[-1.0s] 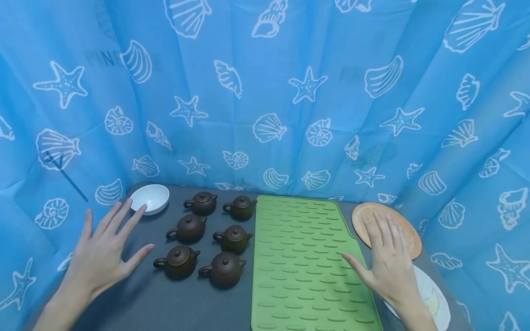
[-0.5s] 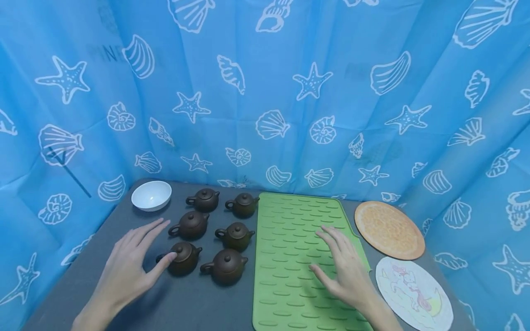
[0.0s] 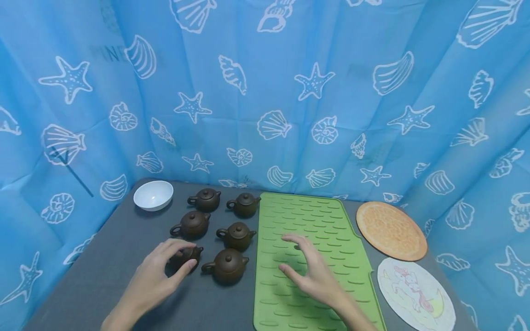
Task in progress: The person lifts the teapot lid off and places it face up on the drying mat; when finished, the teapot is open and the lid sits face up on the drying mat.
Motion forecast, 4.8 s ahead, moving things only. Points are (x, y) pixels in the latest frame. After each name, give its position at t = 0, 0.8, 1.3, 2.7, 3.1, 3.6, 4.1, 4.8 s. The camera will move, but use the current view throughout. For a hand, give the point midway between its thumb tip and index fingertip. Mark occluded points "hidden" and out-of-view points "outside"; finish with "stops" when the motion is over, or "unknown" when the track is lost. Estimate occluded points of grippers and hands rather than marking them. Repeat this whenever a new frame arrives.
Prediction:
brown clay teapot lid: (229, 259) (229, 259) (229, 259) (263, 241) (272, 241) (273, 252) stops
left hand: (202, 253) (215, 265) (215, 264) (215, 265) (215, 266) (215, 265) (215, 266) (216, 258)
right hand: (285, 251) (232, 256) (230, 259) (270, 235) (276, 241) (279, 251) (279, 256) (278, 246)

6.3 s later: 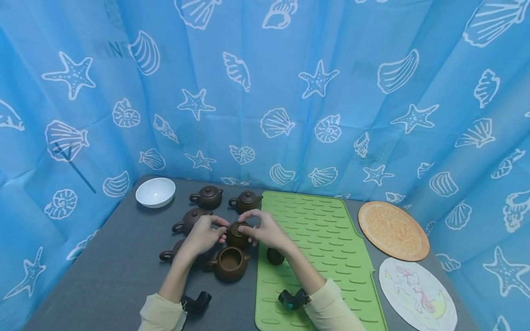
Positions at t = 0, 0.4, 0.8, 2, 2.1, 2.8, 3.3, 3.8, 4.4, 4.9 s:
brown clay teapot lid: (239, 228) (240, 228) (241, 227) (292, 230) (293, 231) (298, 251) stops
right hand: (243, 226) (243, 227) (246, 224) (294, 230) (295, 231) (304, 251) (304, 255) (304, 255) (304, 238) (290, 224)

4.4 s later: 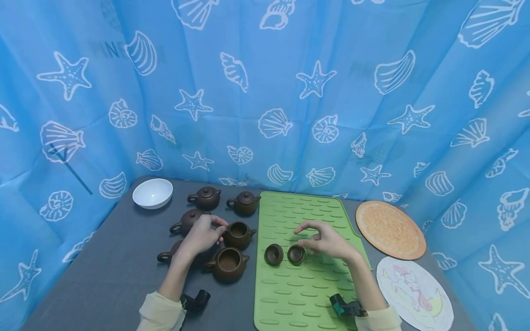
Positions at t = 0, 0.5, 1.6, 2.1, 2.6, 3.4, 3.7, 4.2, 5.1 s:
brown clay teapot lid: (245, 197) (245, 197) (245, 197) (243, 198) (244, 197) (265, 204) (278, 214) (301, 231) (319, 251)
left hand: (231, 226) (230, 217) (234, 197) stops
right hand: (302, 238) (288, 225) (255, 199) (250, 195) (249, 195) (272, 202) (285, 211) (307, 224) (326, 250)

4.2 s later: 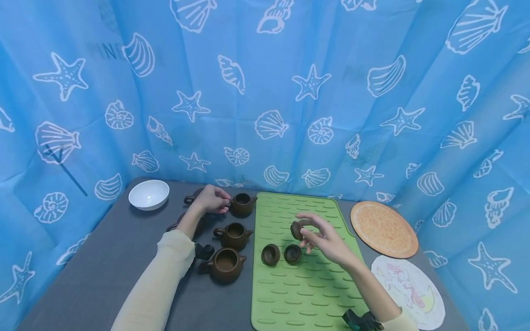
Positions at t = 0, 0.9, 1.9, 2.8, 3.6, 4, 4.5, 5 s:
brown clay teapot lid: (297, 231) (315, 250) (316, 257) stops
left hand: (234, 199) (233, 200) (233, 199) (228, 197) (196, 191) (191, 196) stops
right hand: (303, 224) (322, 249) (319, 256) (302, 232) (265, 216) (246, 210) (222, 199) (214, 190)

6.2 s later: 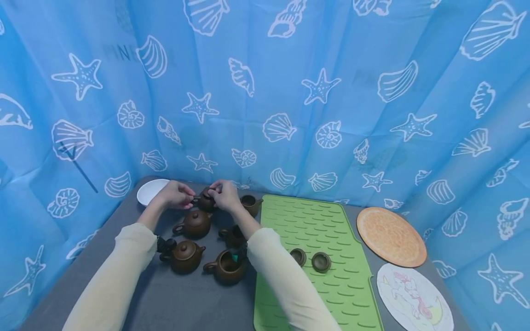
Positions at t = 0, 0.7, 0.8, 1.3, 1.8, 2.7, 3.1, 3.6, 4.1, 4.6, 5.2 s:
brown clay teapot lid: (209, 192) (247, 195) (254, 196) (276, 209) (279, 221) (274, 232) stops
left hand: (198, 197) (198, 197) (198, 197) (198, 197) (198, 197) (198, 197) (197, 196) (195, 198) (189, 205) (183, 217) (181, 226)
right hand: (215, 190) (251, 192) (258, 194) (281, 202) (282, 221) (278, 231) (277, 231) (276, 224) (262, 216) (235, 217) (204, 215)

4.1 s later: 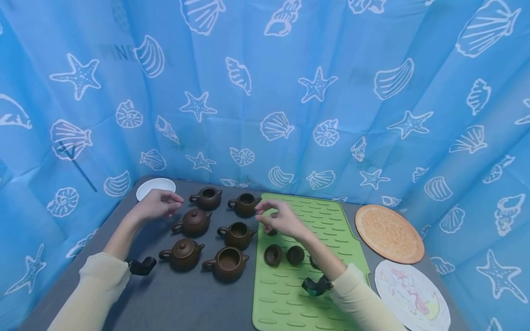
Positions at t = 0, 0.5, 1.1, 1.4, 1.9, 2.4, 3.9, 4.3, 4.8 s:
brown clay teapot lid: (195, 216) (195, 216) (195, 216) (193, 217) (193, 217) (202, 211) (292, 214) (297, 222) (295, 229)
left hand: (187, 204) (181, 216) (180, 224) stops
right hand: (260, 214) (233, 215) (202, 213) (198, 214) (197, 213) (207, 209) (296, 209) (301, 220) (301, 226)

